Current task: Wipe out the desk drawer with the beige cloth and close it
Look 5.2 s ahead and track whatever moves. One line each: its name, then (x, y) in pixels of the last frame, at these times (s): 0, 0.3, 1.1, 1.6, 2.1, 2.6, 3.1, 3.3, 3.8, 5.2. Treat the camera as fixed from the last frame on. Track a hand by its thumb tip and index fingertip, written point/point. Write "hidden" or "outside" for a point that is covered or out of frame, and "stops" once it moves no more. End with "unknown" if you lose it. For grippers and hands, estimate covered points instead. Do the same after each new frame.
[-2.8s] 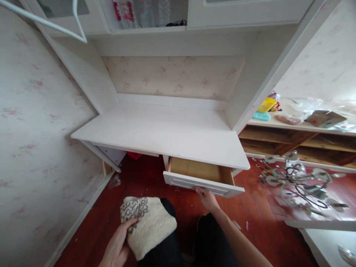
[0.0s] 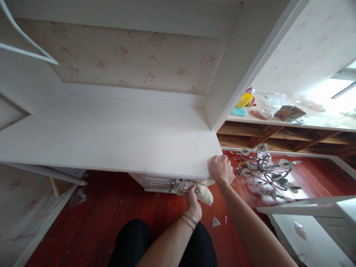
beige patterned cloth: hidden (176, 189) (171, 187) (196, 190) (150, 186) (189, 189) (180, 189) (161, 188) (167, 188) (73, 190)

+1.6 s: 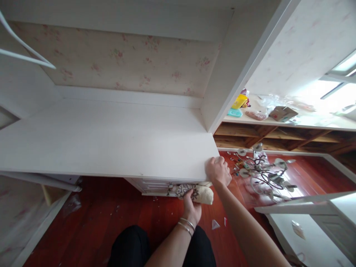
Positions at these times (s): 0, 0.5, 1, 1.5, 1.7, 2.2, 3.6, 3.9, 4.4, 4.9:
beige patterned cloth: (194, 193) (147, 191) (186, 193) (178, 193) (157, 192) (163, 193) (62, 199) (124, 141) (144, 147) (144, 147)
left hand: (193, 189)/(194, 187) (149, 189)/(145, 183) (186, 191)/(185, 185) (179, 190)/(177, 186) (159, 190)/(157, 184) (165, 190)/(163, 182) (85, 189)/(69, 187) (132, 160)/(134, 147) (148, 161)/(155, 150) (147, 161)/(154, 149)

